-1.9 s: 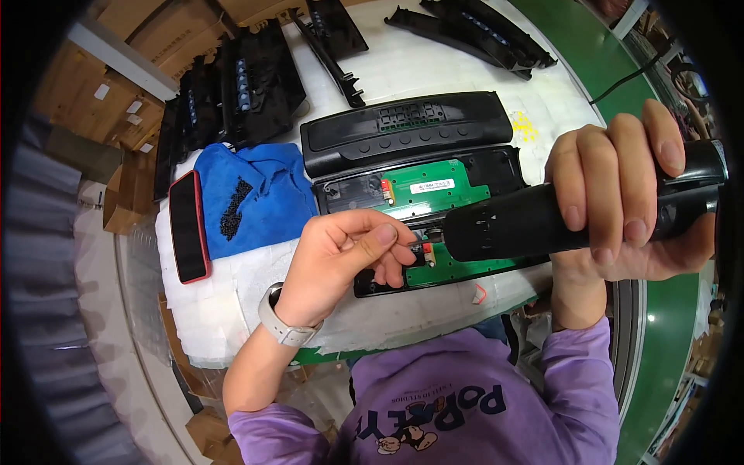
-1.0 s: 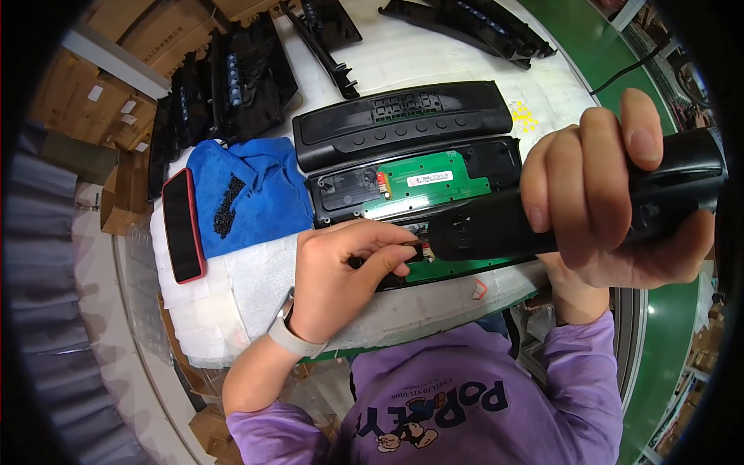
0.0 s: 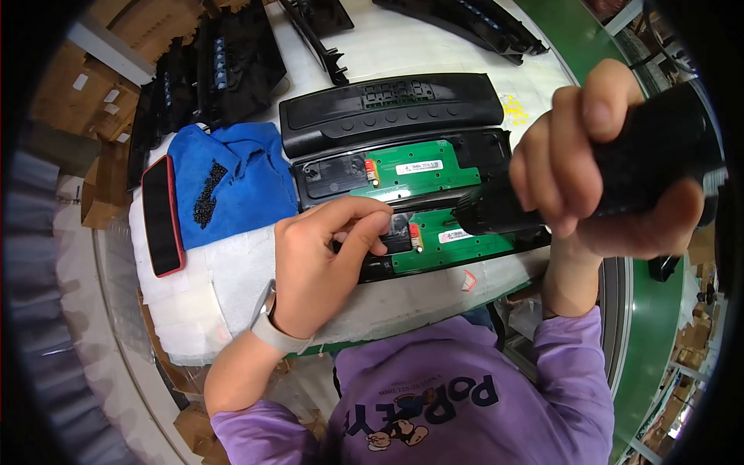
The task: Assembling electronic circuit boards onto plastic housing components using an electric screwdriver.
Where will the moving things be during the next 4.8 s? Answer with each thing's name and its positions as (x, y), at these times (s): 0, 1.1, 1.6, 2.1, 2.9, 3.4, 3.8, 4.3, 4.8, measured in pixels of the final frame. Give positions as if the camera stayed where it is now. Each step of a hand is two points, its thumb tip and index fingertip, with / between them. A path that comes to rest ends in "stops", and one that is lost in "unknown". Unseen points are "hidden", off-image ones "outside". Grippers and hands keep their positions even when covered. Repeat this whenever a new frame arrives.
black electric screwdriver: (599, 169) (613, 164) (585, 174) (578, 175) (632, 125) (631, 123) (625, 136) (603, 171) (572, 151)
left hand: (380, 221)/(383, 216) (409, 244)/(414, 238) (405, 239)/(414, 225) (402, 240)/(407, 225) (327, 184)/(324, 172) (328, 175)/(335, 167) (339, 182)/(338, 163) (390, 228)/(397, 212) (383, 232)/(380, 207)
right hand: (697, 147)/(595, 67) (653, 209)/(535, 121) (709, 208)/(657, 114) (702, 206)/(631, 110) (669, 152)/(587, 81) (638, 134)/(571, 97) (632, 165)/(571, 99) (714, 201)/(673, 113) unknown

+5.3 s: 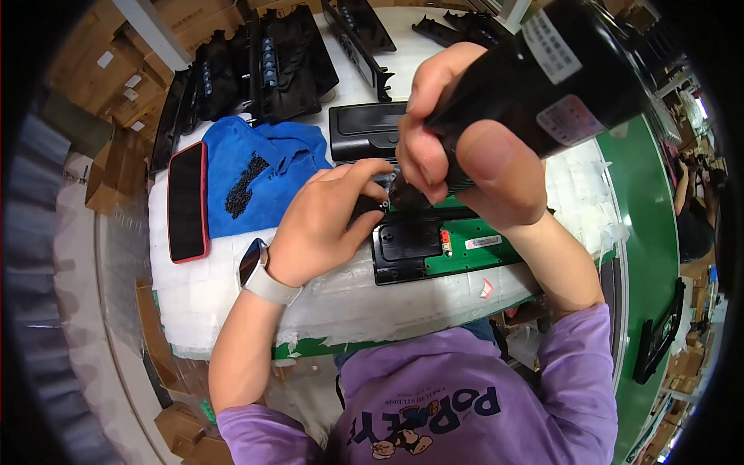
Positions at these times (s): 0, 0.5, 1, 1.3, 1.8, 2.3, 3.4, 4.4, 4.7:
black electric screwdriver: (511, 99) (473, 100) (545, 89) (658, 208) (658, 201) (638, 182) (617, 186) (636, 170) (614, 182)
black housing with green circuit board: (436, 198) (436, 194) (436, 191) (440, 178) (414, 108) (420, 106) stops
black housing with green circuit board: (465, 244) (465, 244) (465, 244) (465, 244) (465, 244) (479, 242) (474, 196) stops
left hand: (377, 216)/(388, 171) (378, 214)/(376, 192) (382, 218)/(383, 199) (386, 212)/(389, 199) (365, 142)/(370, 127) (459, 291)/(483, 239) (260, 171)/(248, 158) (436, 181)/(443, 188) (432, 203)/(443, 216)
right hand: (471, 133)/(410, 87) (372, 192)/(373, 140) (505, 129)/(440, 91) unknown

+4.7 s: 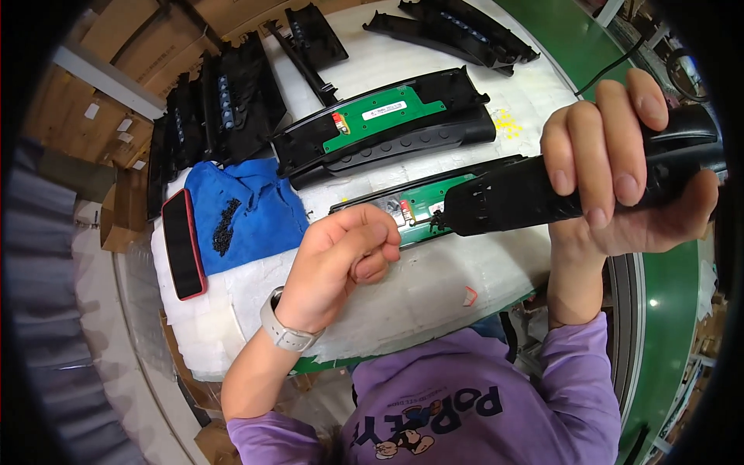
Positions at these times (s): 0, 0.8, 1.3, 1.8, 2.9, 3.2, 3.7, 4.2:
black electric screwdriver: (581, 180) (594, 187) (582, 178) (554, 135) (562, 171) (556, 172) (576, 185) (560, 226)
left hand: (384, 226)/(399, 236) (394, 239)/(406, 230) (391, 237)/(395, 230) (374, 213)/(381, 212) (397, 236)/(401, 234) (400, 251)/(401, 241) (332, 195)/(352, 184) (349, 189)/(373, 205)
right hand: (708, 224)/(655, 108) (720, 216)/(647, 107) (695, 161)/(603, 74) (554, 149)/(473, 104) (693, 174)/(616, 88) (686, 145)/(609, 84) (624, 257)/(518, 147) (502, 348)/(479, 223)

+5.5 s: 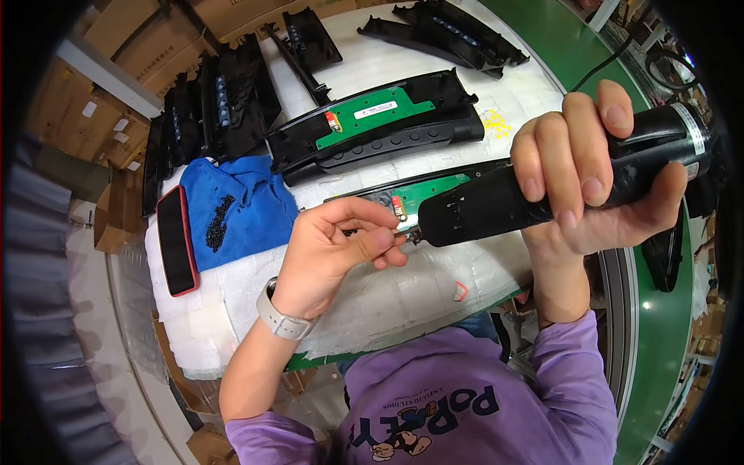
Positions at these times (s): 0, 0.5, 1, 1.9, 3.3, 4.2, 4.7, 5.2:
black electric screwdriver: (564, 180) (560, 177) (579, 125) (596, 171) (575, 112) (620, 134) (630, 156) (639, 166)
left hand: (387, 231)/(393, 220) (381, 208)/(398, 217) (362, 203)/(370, 212) (371, 203)/(381, 216) (335, 192)/(353, 184) (352, 204)/(364, 208) (382, 225)/(383, 235) (385, 237)/(387, 243)
right hand: (687, 194)/(622, 114) (701, 213)/(631, 121) (596, 136)/(518, 99) (704, 198)/(659, 125) (577, 86)/(525, 72) (641, 124)/(569, 85) (668, 159)/(595, 105) (669, 176)/(584, 121)

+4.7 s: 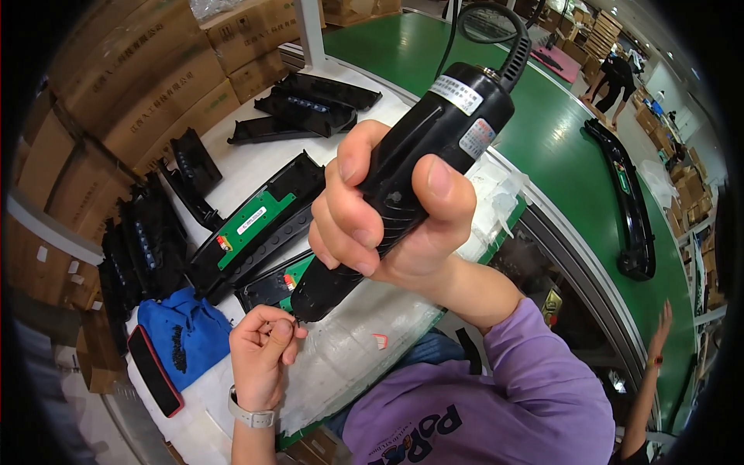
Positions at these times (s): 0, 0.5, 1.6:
black electric screwdriver: (401, 186) (402, 195) (379, 238)
left hand: (284, 316)/(291, 323) (292, 324)/(298, 327) (216, 292)/(239, 291)
right hand: (458, 150)/(345, 165) (443, 180)/(331, 193) (356, 287)/(336, 235)

